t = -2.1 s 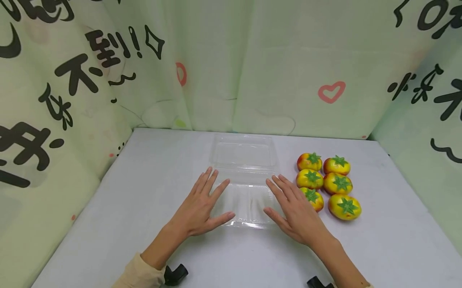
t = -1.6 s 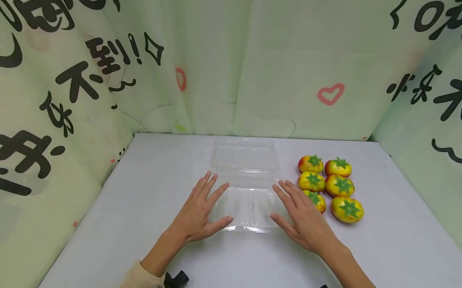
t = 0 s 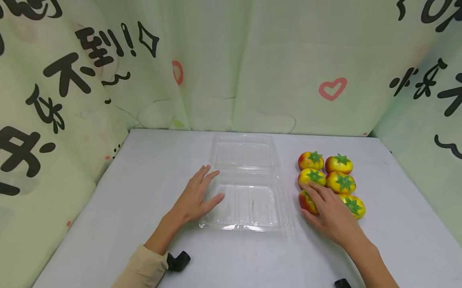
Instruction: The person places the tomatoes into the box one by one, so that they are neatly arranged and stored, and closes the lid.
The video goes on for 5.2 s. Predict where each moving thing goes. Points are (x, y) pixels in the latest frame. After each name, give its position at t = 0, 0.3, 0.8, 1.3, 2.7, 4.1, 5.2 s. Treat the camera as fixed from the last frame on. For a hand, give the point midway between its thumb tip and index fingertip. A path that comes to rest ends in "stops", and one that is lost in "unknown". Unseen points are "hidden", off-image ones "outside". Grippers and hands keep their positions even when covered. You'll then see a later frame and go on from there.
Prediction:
red and yellow tomato: (310, 202) (311, 202) (311, 202) (309, 192) (259, 179) (233, 180) (227, 185)
right hand: (306, 199) (308, 201) (308, 201) (307, 194) (259, 181) (235, 180) (233, 181)

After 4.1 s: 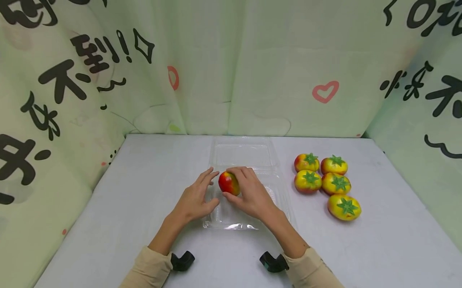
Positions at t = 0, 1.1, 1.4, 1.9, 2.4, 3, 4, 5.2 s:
right hand: (232, 183) (230, 183) (231, 182) (238, 182) (249, 183) (269, 173) (299, 168) (306, 181)

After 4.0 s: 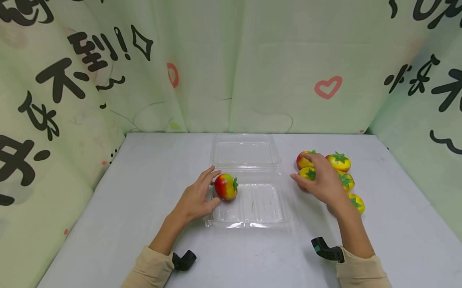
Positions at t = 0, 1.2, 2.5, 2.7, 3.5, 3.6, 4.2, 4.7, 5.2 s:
red and yellow tomato: (309, 178) (310, 178) (307, 175) (306, 173) (292, 172) (289, 173) (272, 179) (256, 187) (244, 196)
right hand: (301, 166) (309, 179) (307, 175) (307, 173) (293, 173) (290, 174) (275, 180) (259, 189) (247, 197)

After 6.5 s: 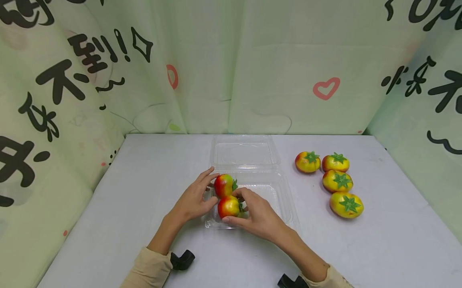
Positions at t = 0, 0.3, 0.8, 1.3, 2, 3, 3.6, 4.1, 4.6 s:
right hand: (234, 207) (234, 204) (233, 205) (239, 200) (264, 183) (283, 169) (294, 163) (302, 160) (304, 159)

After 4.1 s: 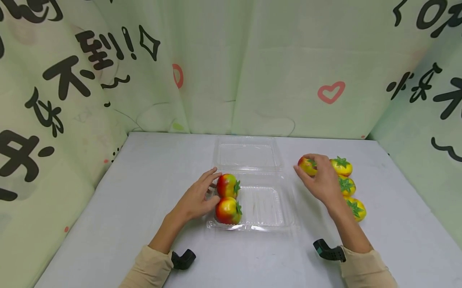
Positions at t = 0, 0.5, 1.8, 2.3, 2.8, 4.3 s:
red and yellow tomato: (309, 166) (309, 164) (310, 164) (310, 165) (311, 164) (298, 166)

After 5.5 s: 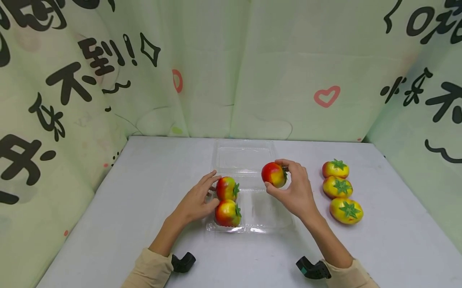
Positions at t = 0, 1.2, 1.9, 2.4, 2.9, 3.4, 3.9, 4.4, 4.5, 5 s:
red and yellow tomato: (274, 174) (254, 187) (250, 189) stops
right hand: (277, 174) (258, 185) (254, 186) (252, 186) (253, 184) (260, 186) (270, 186) (280, 188) (282, 188) (290, 188)

